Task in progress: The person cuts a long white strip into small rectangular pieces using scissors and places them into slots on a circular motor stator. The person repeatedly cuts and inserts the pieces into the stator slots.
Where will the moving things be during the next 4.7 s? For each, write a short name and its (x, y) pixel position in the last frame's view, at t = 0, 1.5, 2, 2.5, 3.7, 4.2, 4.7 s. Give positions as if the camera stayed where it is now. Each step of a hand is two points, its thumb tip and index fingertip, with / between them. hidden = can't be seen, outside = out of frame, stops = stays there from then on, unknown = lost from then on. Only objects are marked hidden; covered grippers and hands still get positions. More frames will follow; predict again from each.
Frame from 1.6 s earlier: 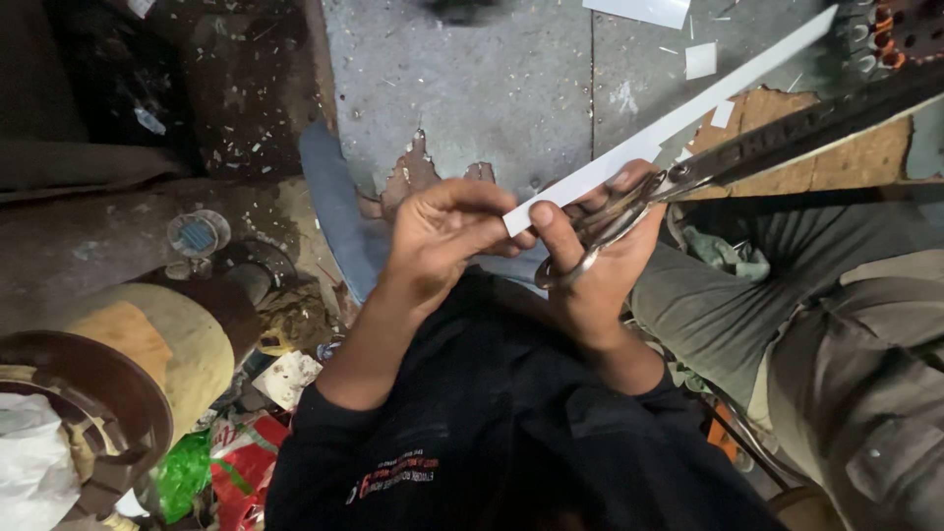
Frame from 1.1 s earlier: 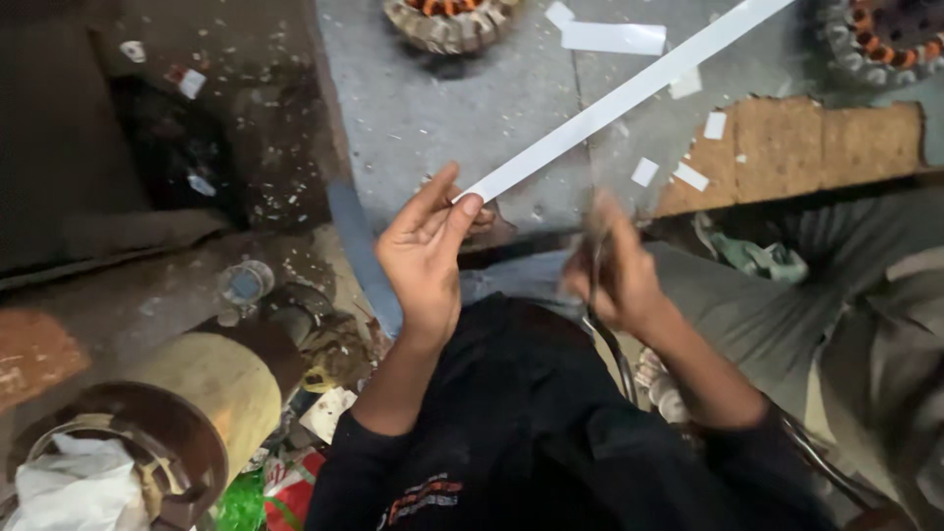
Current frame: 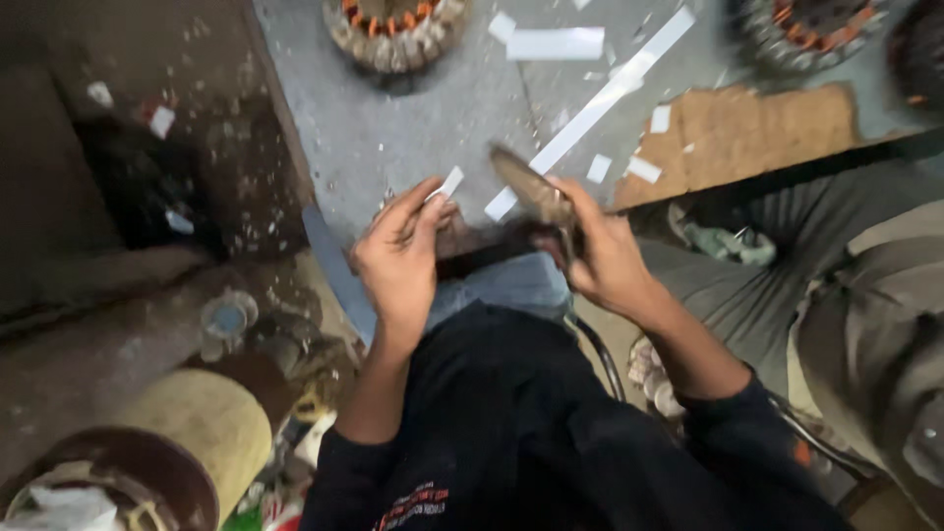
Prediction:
large metal scissors: (543, 199) (660, 154) (529, 283) (516, 257) (544, 260) (666, 160) (661, 177)
long white strip: (593, 112) (630, 113) (589, 99) (590, 118) (633, 133) (639, 115) (623, 132)
left hand: (434, 206)/(431, 184) (471, 240)/(469, 201) (446, 207)/(441, 184) (469, 219)/(467, 201) (458, 218)/(456, 195) (473, 232)/(479, 205) (466, 244)/(474, 211)
right hand: (551, 254)/(552, 182) (504, 214)/(575, 164) (545, 356)/(540, 267) (527, 332)/(510, 250) (524, 215)/(553, 210) (515, 202)/(585, 163) (508, 221)/(582, 180)

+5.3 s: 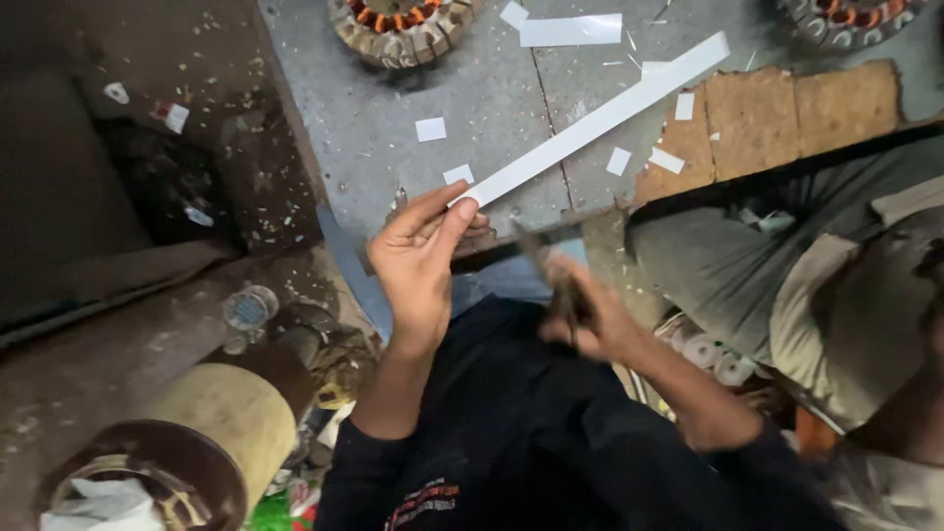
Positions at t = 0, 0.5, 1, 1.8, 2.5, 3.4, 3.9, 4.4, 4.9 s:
large metal scissors: (553, 277) (519, 264) (505, 251) (501, 180) (536, 226) (651, 200) (696, 164) (694, 181) (586, 297)
long white strip: (597, 122) (595, 147) (600, 134) (593, 171) (553, 163) (655, 167) (656, 165) (662, 169) (627, 145)
small white rectangular piece: hidden hidden (458, 205) (456, 161) (454, 122) stops
left hand: (465, 211)/(460, 188) (497, 213)/(495, 196) (449, 207)/(450, 194) (460, 244)/(452, 240) (461, 248)/(439, 246) (528, 233)/(529, 215) (539, 248)/(543, 228) (543, 240)/(535, 208) (515, 217)/(512, 196)
right hand: (547, 317)/(562, 245) (529, 344)/(514, 252) (520, 314)/(526, 237) (529, 184)/(551, 140) (540, 232)/(582, 194) (571, 221)/(653, 170) (575, 225)/(644, 174) (565, 229)/(638, 185) (593, 363)/(578, 273)

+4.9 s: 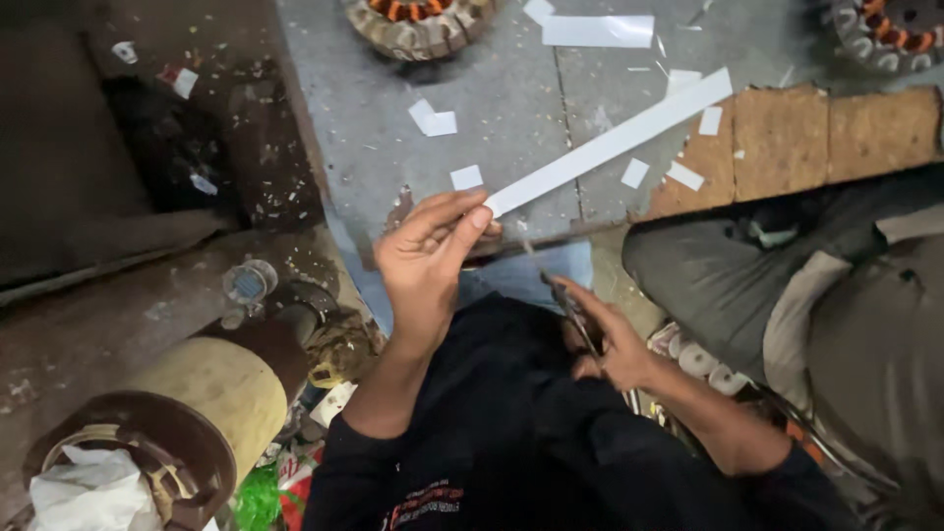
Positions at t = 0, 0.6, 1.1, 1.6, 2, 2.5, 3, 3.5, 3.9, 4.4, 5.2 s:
large metal scissors: (563, 302) (537, 260) (528, 95) (675, 250) (694, 163) (687, 180) (687, 201) (569, 290) (540, 261) (610, 168) (532, 233)
long white strip: (608, 145) (594, 96) (633, 86) (627, 146) (621, 163) (612, 171) (625, 174) (593, 146) (591, 144) (590, 134) (604, 157)
small white rectangular piece: hidden (491, 207) (445, 141) stops
small white rectangular piece: hidden hidden hidden hidden hidden hidden hidden hidden hidden (458, 173) (474, 147)
left hand: (481, 217)/(479, 194) (480, 214)/(479, 193) (459, 215)/(459, 192) (498, 222)/(495, 200) (504, 247)/(516, 219) (505, 256)/(509, 238) (514, 236)/(508, 202) (485, 206)/(482, 183) (491, 211)/(488, 191) (448, 185)/(445, 159) (515, 270)/(517, 245)
right hand: (565, 373)/(558, 276) (544, 328)/(538, 250) (542, 145)/(550, 49) (557, 243)/(616, 212) (546, 212)/(615, 169) (533, 234)/(606, 182) (538, 228)/(611, 192) (566, 367)/(565, 270) (540, 334)/(529, 249) (589, 206)/(612, 142) (578, 214)/(549, 175)

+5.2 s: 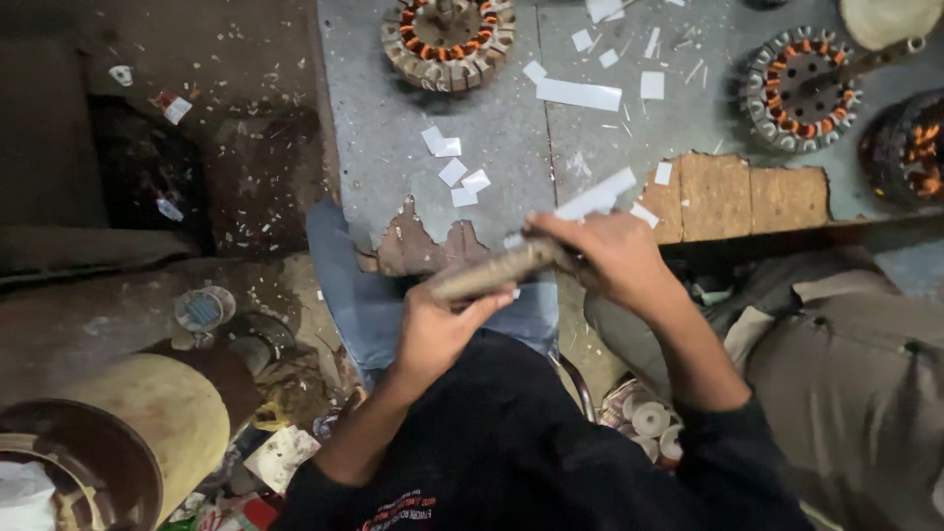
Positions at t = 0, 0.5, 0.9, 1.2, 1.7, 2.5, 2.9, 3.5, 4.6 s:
large metal scissors: (516, 265) (589, 270) (651, 233) (661, 219) (660, 222) (531, 330) (516, 292) (574, 157) (631, 236)
long white strip: (578, 207) (557, 220) (598, 218) (586, 223) (582, 226) (554, 199) (563, 208) (594, 135) (579, 222)
left hand: (502, 296)/(504, 274) (482, 253)/(472, 224) (503, 256)/(511, 238) (500, 266)/(511, 244) (498, 269)/(507, 252) (482, 233)/(480, 215) (492, 243)/(493, 225) (447, 210)/(447, 186) (505, 253)/(510, 237)
right hand: (555, 253)/(535, 215) (556, 274)/(584, 243) (537, 247)/(598, 221) (536, 249)/(599, 219) (529, 256)/(594, 228) (530, 397)/(529, 314) (518, 359)/(505, 282) (560, 219)/(599, 150) (534, 248)/(588, 222)

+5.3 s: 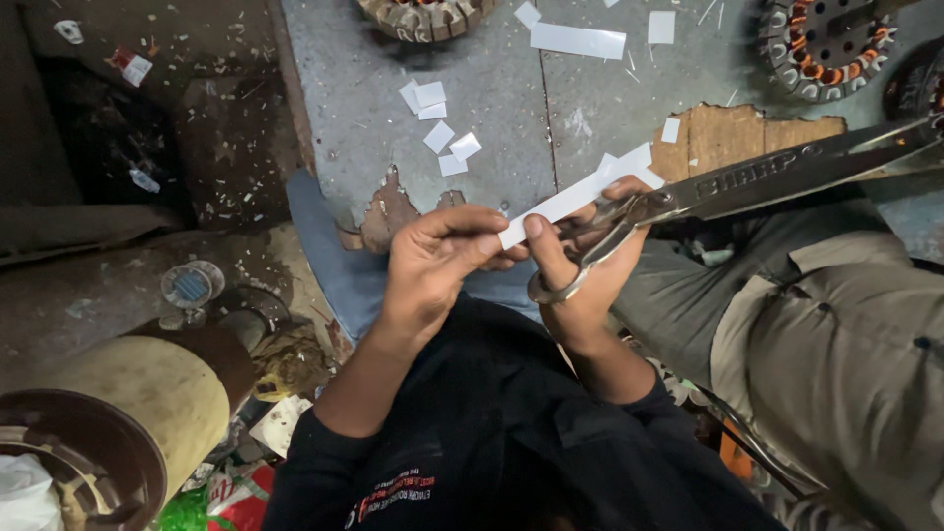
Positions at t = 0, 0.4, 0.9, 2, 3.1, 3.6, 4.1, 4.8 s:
large metal scissors: (686, 195) (650, 172) (537, 257) (563, 93) (674, 241) (611, 226) (654, 183) (632, 199)
long white strip: (575, 196) (554, 158) (569, 165) (548, 113) (524, 203) (564, 209) (559, 207) (558, 202)
left hand: (491, 238)/(501, 214) (484, 202)/(481, 176) (494, 199)/(493, 180) (440, 161)/(440, 132) (466, 240)/(461, 221) (496, 232)/(500, 217) (491, 238)/(502, 215) (503, 233)/(500, 200)
right hand: (532, 221)/(608, 188) (536, 227)/(614, 168) (537, 335)/(532, 248) (587, 173)/(605, 89) (585, 238)/(630, 212) (524, 230)/(582, 206) (528, 223)/(592, 191) (522, 224)/(585, 192)

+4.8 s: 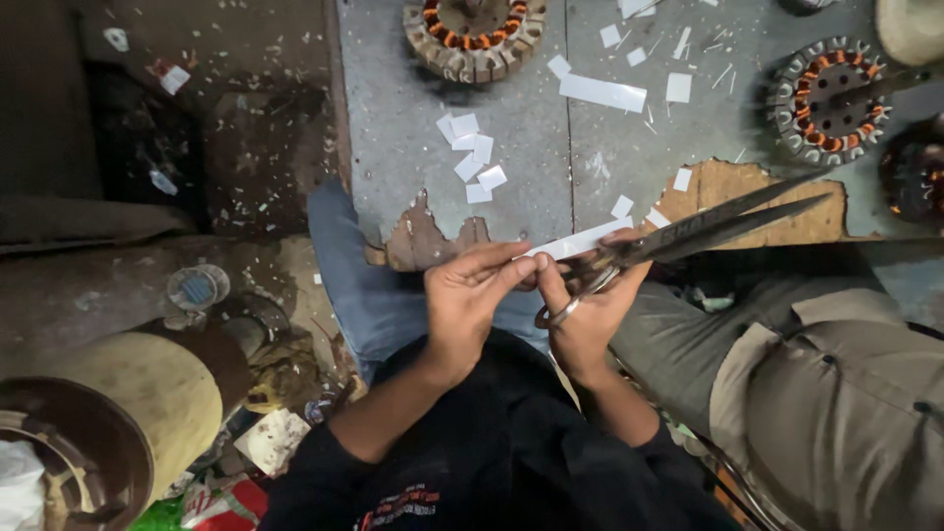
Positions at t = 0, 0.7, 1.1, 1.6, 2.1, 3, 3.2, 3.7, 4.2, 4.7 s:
large metal scissors: (649, 245) (541, 295) (538, 300) (591, 278) (573, 134) (661, 217) (673, 221) (687, 241) (653, 247) (546, 318)
long white strip: (578, 242) (553, 214) (554, 216) (562, 155) (562, 188) (563, 246) (564, 254) (569, 258) (570, 249) (545, 219)
small white rectangular piece: hidden hidden hidden (486, 209) (483, 186) stops
left hand: (526, 266)/(525, 235) (498, 239)/(499, 220) (504, 245)/(505, 228) (476, 224)/(476, 205) (488, 266)/(493, 249) (513, 267)/(531, 244) (516, 273)/(532, 252) (517, 279)/(528, 264) (529, 267)/(531, 246) (506, 237)/(504, 217)
right hand: (543, 259)/(605, 235) (546, 380)/(539, 291) (529, 366)/(524, 286) (560, 284)/(585, 223) (578, 183)/(595, 115) (550, 251)/(612, 222) (549, 256)/(614, 225) (551, 264)/(622, 236) (550, 269)/(616, 239) (545, 392)/(538, 303)

